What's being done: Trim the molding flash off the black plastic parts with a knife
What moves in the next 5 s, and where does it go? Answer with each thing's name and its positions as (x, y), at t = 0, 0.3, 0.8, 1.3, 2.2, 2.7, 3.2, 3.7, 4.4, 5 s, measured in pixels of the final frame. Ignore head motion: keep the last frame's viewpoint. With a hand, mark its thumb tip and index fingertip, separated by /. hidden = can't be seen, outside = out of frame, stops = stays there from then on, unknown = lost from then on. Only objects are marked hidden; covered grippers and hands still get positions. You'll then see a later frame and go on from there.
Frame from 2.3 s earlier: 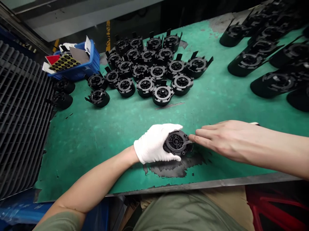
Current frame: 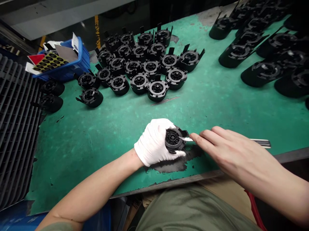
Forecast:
utility knife: (189, 139) (189, 139) (197, 143) (196, 138) (194, 140) (194, 142) (193, 143) (193, 144) (189, 142) (188, 142)
left hand: (190, 158)/(176, 130) (189, 157)/(175, 128) (185, 154)/(173, 120) (185, 159)/(183, 122) (187, 160)/(183, 124) (186, 159)/(184, 125) (186, 158)/(181, 124) (191, 160)/(173, 123) (190, 159)/(173, 125) (187, 157)/(173, 124)
right hand: (212, 142)/(194, 135) (210, 143)/(194, 137) (205, 151)/(196, 137) (205, 139)/(197, 137) (214, 137)/(199, 144) unknown

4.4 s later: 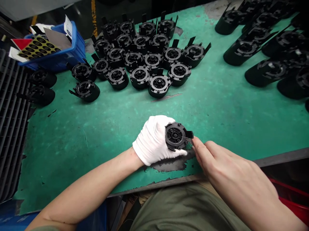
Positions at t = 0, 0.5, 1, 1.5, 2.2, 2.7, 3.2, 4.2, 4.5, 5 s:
black round plastic part: (176, 136) (176, 136) (178, 136) outside (224, 122) (175, 135) stops
utility knife: (190, 141) (189, 140) (225, 143) outside (235, 158) (196, 159) (196, 159) (196, 139) (191, 137) (186, 132)
left hand: (190, 158)/(174, 123) (187, 156)/(174, 122) (190, 161)/(177, 118) (170, 132)/(166, 110) (186, 155)/(171, 111) (186, 165)/(172, 107) (185, 164)/(165, 104) (187, 158)/(174, 113) stops
right hand: (216, 156)/(196, 142) (216, 151)/(195, 141) (210, 143)/(203, 141) (285, 110)/(285, 110) (235, 119)/(221, 132) (191, 132)/(186, 143) (188, 134)/(186, 147) (196, 148)/(190, 133) (193, 147)/(190, 138) (212, 146)/(189, 134)

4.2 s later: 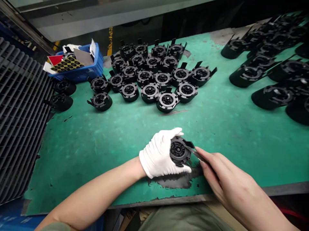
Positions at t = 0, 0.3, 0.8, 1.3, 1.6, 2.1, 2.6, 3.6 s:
black round plastic part: (180, 151) (180, 151) (181, 151) (180, 150) (180, 148) (176, 148) (175, 147) (172, 146)
utility knife: (201, 158) (196, 154) (191, 149) (195, 152) (217, 158) (205, 144) (189, 139) (217, 144)
left hand: (191, 175)/(180, 128) (192, 176)/(178, 127) (190, 175)/(178, 128) (190, 172)/(179, 128) (178, 161)/(179, 126) (171, 154)/(175, 125) (170, 154)/(174, 125) (154, 122)/(154, 119)
right hand: (200, 166)/(195, 150) (197, 165)/(195, 155) (217, 166)/(194, 152) (202, 165)/(197, 154) (212, 162)/(208, 153) (207, 152)/(198, 139) (198, 144)/(189, 136) (219, 150)/(217, 141)

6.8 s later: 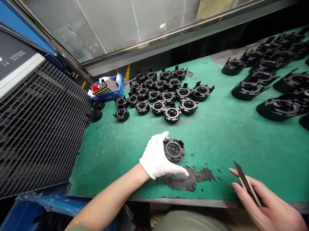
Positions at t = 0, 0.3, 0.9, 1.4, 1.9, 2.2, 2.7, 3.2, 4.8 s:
black round plastic part: (174, 150) (173, 149) (174, 149) (170, 154) (163, 157) stops
utility knife: hidden (224, 173) (216, 173) (217, 172) (201, 167) (182, 167) (172, 166) stops
left hand: (189, 177)/(167, 131) (183, 169)/(166, 133) (177, 166)/(162, 133) (166, 149)/(165, 134) (170, 175)/(164, 142) (164, 169)/(162, 143) (165, 170)/(163, 145) (167, 173)/(163, 146) (167, 174)/(163, 145)

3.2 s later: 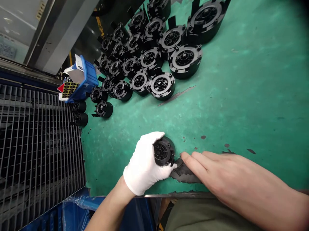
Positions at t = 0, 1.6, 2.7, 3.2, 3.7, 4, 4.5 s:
utility knife: (178, 158) (178, 154) (173, 152) (176, 152) (176, 151) (175, 151) hidden
left hand: (174, 163)/(160, 135) (174, 165)/(159, 134) (174, 167)/(158, 132) stops
right hand: (209, 168)/(188, 166) (188, 160)/(198, 167) (181, 156)/(191, 164) (201, 158)/(195, 167) (193, 156)/(196, 163) (195, 157)/(196, 163) unknown

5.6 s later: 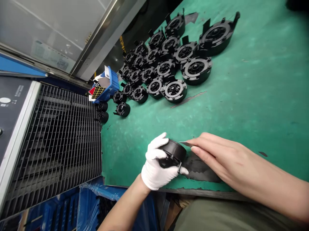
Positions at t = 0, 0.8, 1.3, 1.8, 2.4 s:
black round plastic part: (172, 154) (183, 172) (181, 171) stops
utility knife: (189, 144) (181, 165) (178, 166) (180, 170) (194, 182)
left hand: (188, 171)/(163, 155) (184, 180)/(174, 176) (182, 179)/(169, 176) (182, 181)/(170, 177) (186, 184)/(169, 176)
right hand: (195, 149)/(187, 148) (199, 168)/(184, 162) (204, 167)/(186, 163) (208, 172)/(187, 167) (222, 190)/(196, 182)

